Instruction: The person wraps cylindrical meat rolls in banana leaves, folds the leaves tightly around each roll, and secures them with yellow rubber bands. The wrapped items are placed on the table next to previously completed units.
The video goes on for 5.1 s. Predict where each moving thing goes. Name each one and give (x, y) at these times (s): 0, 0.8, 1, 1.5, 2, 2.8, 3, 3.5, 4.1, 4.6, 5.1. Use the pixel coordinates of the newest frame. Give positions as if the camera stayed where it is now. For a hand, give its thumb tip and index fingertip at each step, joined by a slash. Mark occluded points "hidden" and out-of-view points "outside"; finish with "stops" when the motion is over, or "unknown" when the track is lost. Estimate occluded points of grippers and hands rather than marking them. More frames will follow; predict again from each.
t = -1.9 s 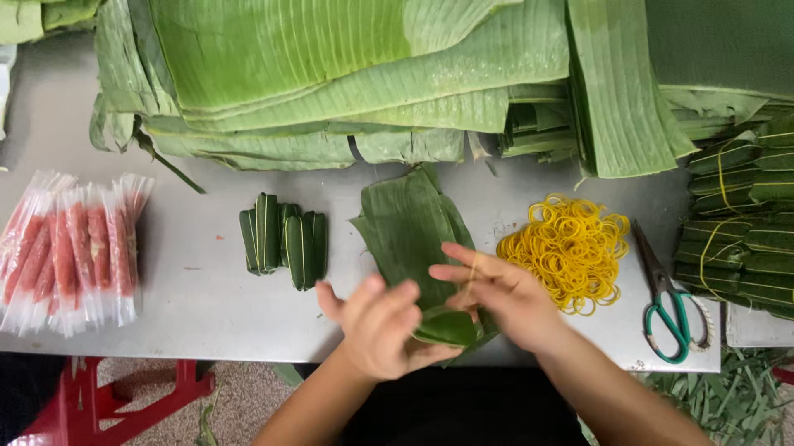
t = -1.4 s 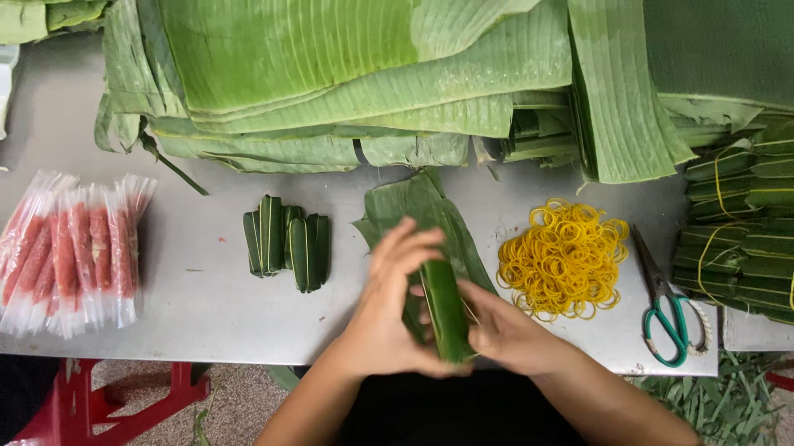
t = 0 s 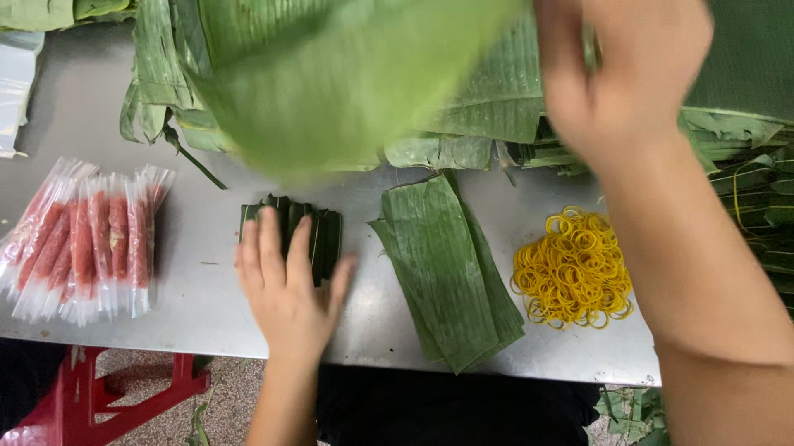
glossy green banana leaf: hidden (438, 170) (429, 163) (434, 175) (352, 229) (447, 262) (452, 249) (452, 256) (462, 240) (473, 308) (463, 312)
left hand: (349, 266)/(307, 220) (368, 235)/(390, 216) (353, 244)/(374, 236) (310, 231)/(319, 199) (350, 234)/(346, 218) (422, 304)/(430, 280) (416, 281)/(429, 273) (444, 290)/(427, 247) (445, 293)/(455, 269) (444, 303)/(461, 290) (471, 331)/(481, 312)

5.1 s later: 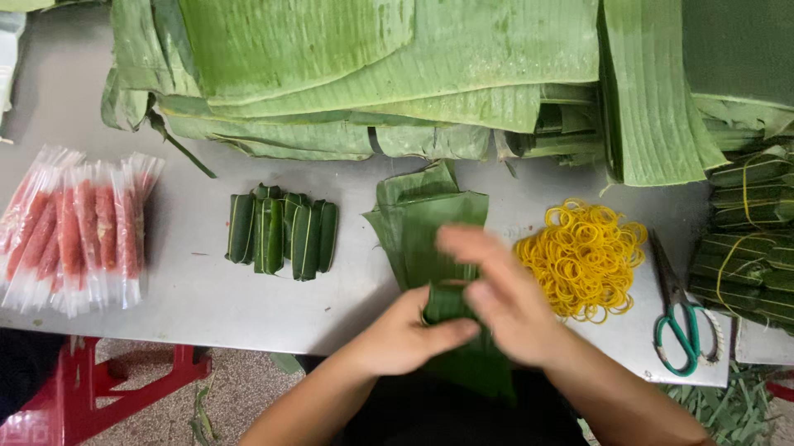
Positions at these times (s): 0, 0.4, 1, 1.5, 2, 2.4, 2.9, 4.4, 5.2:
glossy green banana leaf: (455, 304) (446, 297) (440, 265) (451, 258) (447, 252) (447, 252) (450, 252) (451, 257) (455, 248)
pink meat roll in plastic sleeve: (128, 235) (128, 235) (131, 214) (145, 217) (419, 290) (451, 284) (460, 278) hidden hidden
left hand: (464, 323)/(475, 303) (464, 351)/(456, 332) (159, 227)/(128, 222) (151, 229)/(139, 231) (389, 292)/(405, 286) (420, 291)/(410, 297) (439, 294)/(443, 271) (450, 317)/(450, 305) (447, 283)/(449, 264)
right hand: (485, 274)/(462, 253) (456, 324)/(481, 310) (442, 319)/(416, 295) (462, 314)/(440, 297) (465, 310)/(462, 305) (481, 289)/(492, 291) (467, 297)/(464, 276) (474, 320)/(463, 289) (465, 290)/(465, 264)

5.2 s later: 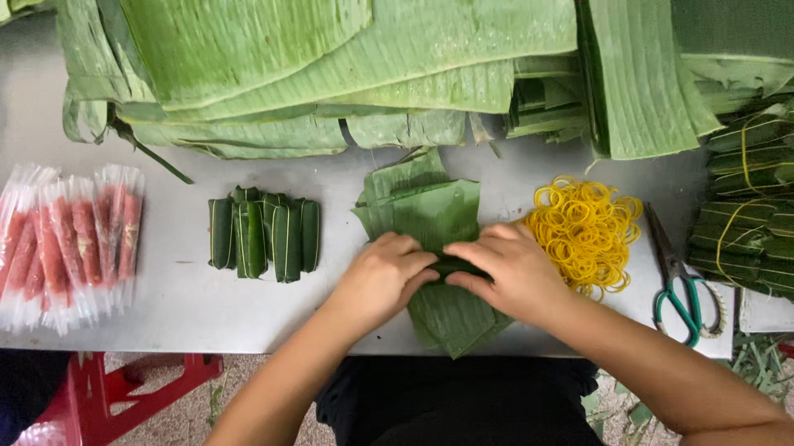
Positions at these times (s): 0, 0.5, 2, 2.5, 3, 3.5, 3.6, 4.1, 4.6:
glossy green banana leaf: (438, 242) (437, 223) hidden hidden hidden hidden hidden hidden hidden
banana-leaf wrapped roll: hidden hidden (430, 284) (446, 290) (461, 332) (458, 331) (467, 327) (475, 320) (469, 317)
left hand: (431, 278)/(432, 258) (433, 252)/(428, 228) (421, 288)/(430, 253) (443, 345)/(437, 241) (447, 335)/(472, 278) (442, 327)/(481, 297) (447, 324)/(471, 276) (464, 357)/(477, 282) (475, 356)/(462, 269)
right hand: (450, 283)/(448, 257) (453, 257)/(443, 227) (457, 328)/(443, 258) (457, 340)/(445, 265) (449, 344)/(438, 309) (443, 343)/(435, 314) (448, 341)/(436, 307) (485, 291)/(472, 281) (509, 263)/(496, 246)

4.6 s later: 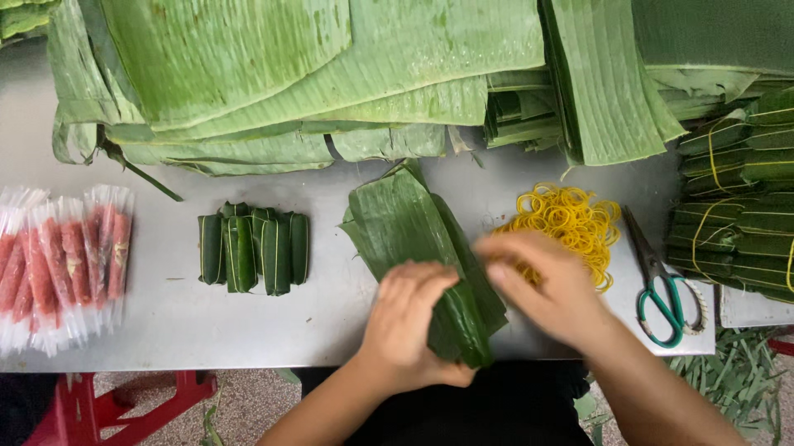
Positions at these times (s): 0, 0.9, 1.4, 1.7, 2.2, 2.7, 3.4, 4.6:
banana-leaf wrapped roll: (460, 322) (434, 316) (400, 281) (411, 302) (406, 337) (402, 320) (176, 276) (133, 281)
yellow rubber band: hidden (462, 275) (414, 289) (415, 282) (450, 283) (413, 302) hidden hidden
wet streaked banana leaf: (232, 55) (232, 55) (232, 55) (232, 55) (232, 55) (232, 55) (232, 55) (368, 166)
left hand: (467, 360)/(451, 275) (432, 368)/(443, 263) (433, 326)/(395, 233) (410, 323)/(428, 251) (446, 346)/(371, 304) (447, 363)/(414, 251) (241, 300)/(184, 237) (309, 232)/(330, 198)
right hand: (498, 267)/(486, 250) (486, 286)/(484, 277) (452, 352)/(452, 344) (438, 353)/(443, 338) (459, 291)/(435, 244) (452, 322)/(422, 282) (319, 172)/(324, 119) (508, 186)/(496, 166)

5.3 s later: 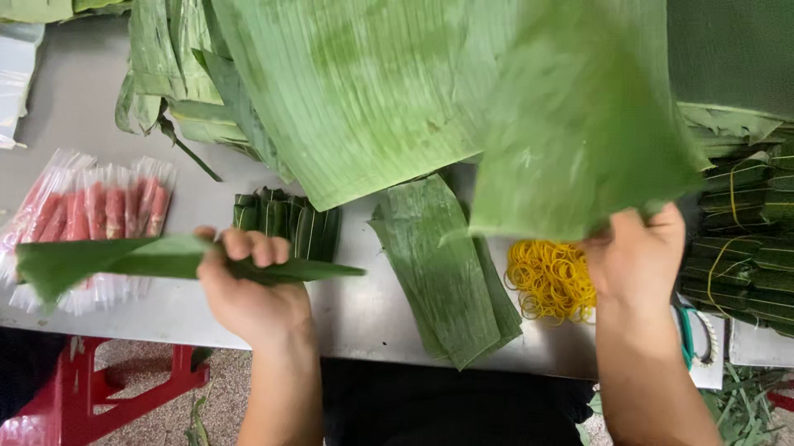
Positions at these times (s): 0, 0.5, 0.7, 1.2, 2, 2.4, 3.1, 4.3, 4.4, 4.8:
wet streaked banana leaf: (186, 260) (432, 185) (447, 179) (247, 212) (243, 211) (267, 222) (369, 323) (268, 86) (268, 84) (332, 289)
large pale banana leaf: (360, 87) (360, 87) (360, 87) (360, 87) (360, 87) (444, 53) (401, 153) (398, 194) (392, 194) (216, 173)
left hand: (219, 237)/(226, 223) (415, 248)/(425, 223) (414, 257)/(424, 228) (262, 238)/(288, 235) (298, 248)/(287, 199) (291, 253)/(314, 213) (314, 227)/(319, 207) (346, 245)/(351, 225) (336, 246)/(346, 223) (254, 229)/(272, 213)
right hand: (596, 195)/(598, 179) (507, 256)/(500, 244) (537, 231)/(534, 217) (741, 171)/(754, 154) (433, 197)/(419, 197) (555, 96)/(542, 124) (448, 261)/(444, 248) (473, 259)/(465, 255) (469, 263)/(460, 273) (598, 283)/(558, 297)

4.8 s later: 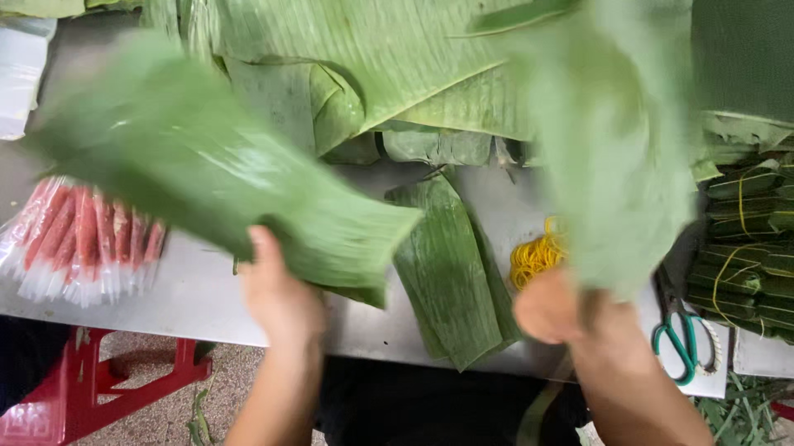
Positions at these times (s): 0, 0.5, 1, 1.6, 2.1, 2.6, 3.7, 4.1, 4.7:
wet streaked banana leaf: (335, 291) (299, 99) (238, 254) (251, 209) (469, 251) (396, 228) (446, 306) (467, 349) (440, 258)
large pale banana leaf: (223, 173) (420, 205) (238, 188) (239, 166) (493, 208) (664, 90) stops
curled banana leaf scrap: (304, 105) (304, 105) (304, 105) (304, 105) (304, 105) (304, 105) (304, 105) (304, 105) (302, 72)
left hand: (259, 230)/(277, 214) (394, 262)/(398, 237) (276, 230)/(272, 210) (291, 224)/(288, 199) (452, 281)/(466, 273) (435, 290)/(438, 265) (442, 311)/(462, 302) (473, 359)/(476, 342) (342, 104)/(295, 51)
right hand: (601, 291)/(561, 305) (507, 255)/(485, 265) (674, 271)/(624, 313) (631, 392)/(642, 420) (587, 313)/(589, 294) (690, 150)/(708, 121) (460, 340)/(457, 321) (467, 319)/(492, 315) (453, 325)/(428, 297)

